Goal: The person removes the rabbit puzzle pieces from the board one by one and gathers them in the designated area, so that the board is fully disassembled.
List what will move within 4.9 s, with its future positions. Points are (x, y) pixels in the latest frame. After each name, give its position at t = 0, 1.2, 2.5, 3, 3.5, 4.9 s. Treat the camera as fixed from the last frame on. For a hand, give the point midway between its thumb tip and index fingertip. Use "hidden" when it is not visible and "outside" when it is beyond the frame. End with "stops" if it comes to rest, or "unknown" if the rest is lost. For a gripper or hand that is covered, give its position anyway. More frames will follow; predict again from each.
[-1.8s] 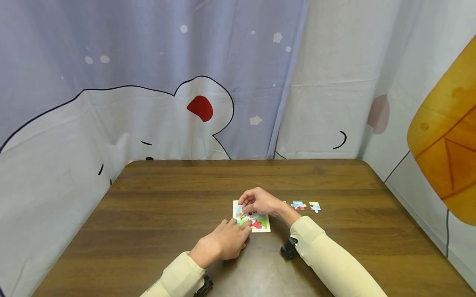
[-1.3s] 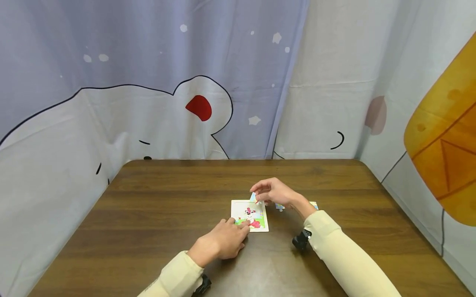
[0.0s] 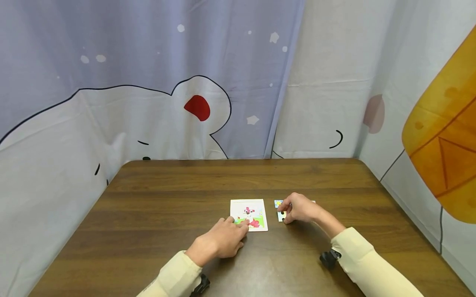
white and pink puzzle piece: (248, 212) (248, 212) (248, 212) (248, 211) (248, 210) (287, 209)
right hand: (279, 216) (277, 214) (248, 206) (245, 207) (244, 207) (280, 201)

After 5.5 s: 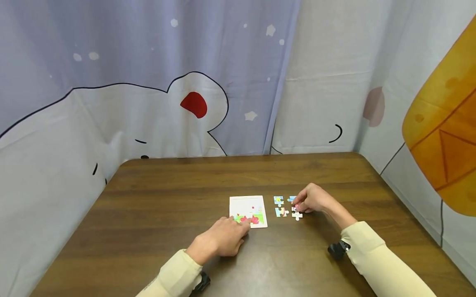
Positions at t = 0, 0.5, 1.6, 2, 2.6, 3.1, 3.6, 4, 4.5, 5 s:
right hand: (291, 207) (291, 208) (291, 209) (290, 206) (271, 198) (251, 204) (249, 207) stops

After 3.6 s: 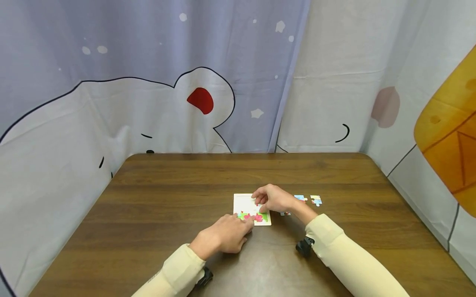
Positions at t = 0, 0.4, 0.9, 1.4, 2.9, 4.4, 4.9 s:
white and pale green puzzle piece: (260, 207) (259, 206) (259, 206) (258, 207) (262, 208) (318, 212) (318, 212)
right hand: (254, 205) (253, 206) (252, 206) (253, 208) (257, 210) (309, 207) (312, 208)

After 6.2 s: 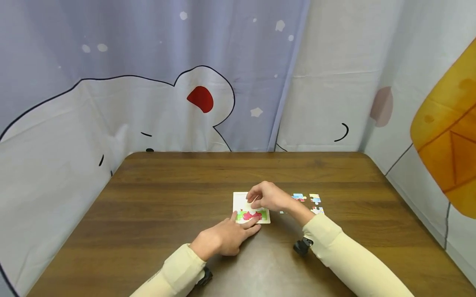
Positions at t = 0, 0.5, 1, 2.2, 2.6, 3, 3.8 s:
green corner puzzle piece: (241, 215) (241, 215) (241, 213) (245, 209) (260, 205) (285, 215) (289, 226)
right hand: (249, 204) (239, 211) (239, 211) (242, 202) (257, 198) (280, 212) (285, 223)

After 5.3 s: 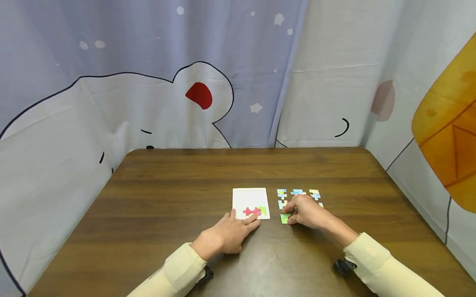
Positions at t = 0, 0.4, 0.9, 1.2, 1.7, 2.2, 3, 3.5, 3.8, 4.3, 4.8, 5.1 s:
red puzzle piece: (251, 211) (251, 211) (251, 211) (251, 211) (251, 211) (250, 210) (252, 208) (267, 204) (291, 207) (302, 220) stops
right hand: (282, 217) (282, 217) (269, 201) (248, 202) (245, 202) (245, 207) (245, 204) (260, 197) (282, 201) (294, 213) stops

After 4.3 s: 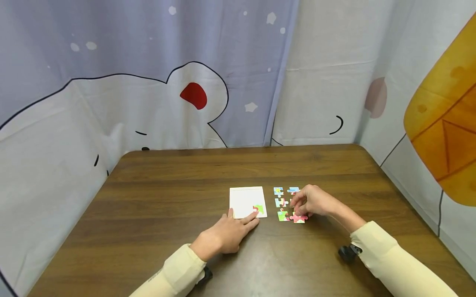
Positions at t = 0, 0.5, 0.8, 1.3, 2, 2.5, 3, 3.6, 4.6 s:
green and pink corner puzzle piece: (259, 209) (259, 209) (259, 209) (259, 209) (259, 210) (258, 210) (259, 210) (298, 209) (317, 216)
right hand: (290, 211) (292, 210) (293, 212) (272, 201) (253, 210) (254, 211) (255, 209) (293, 205) (308, 216)

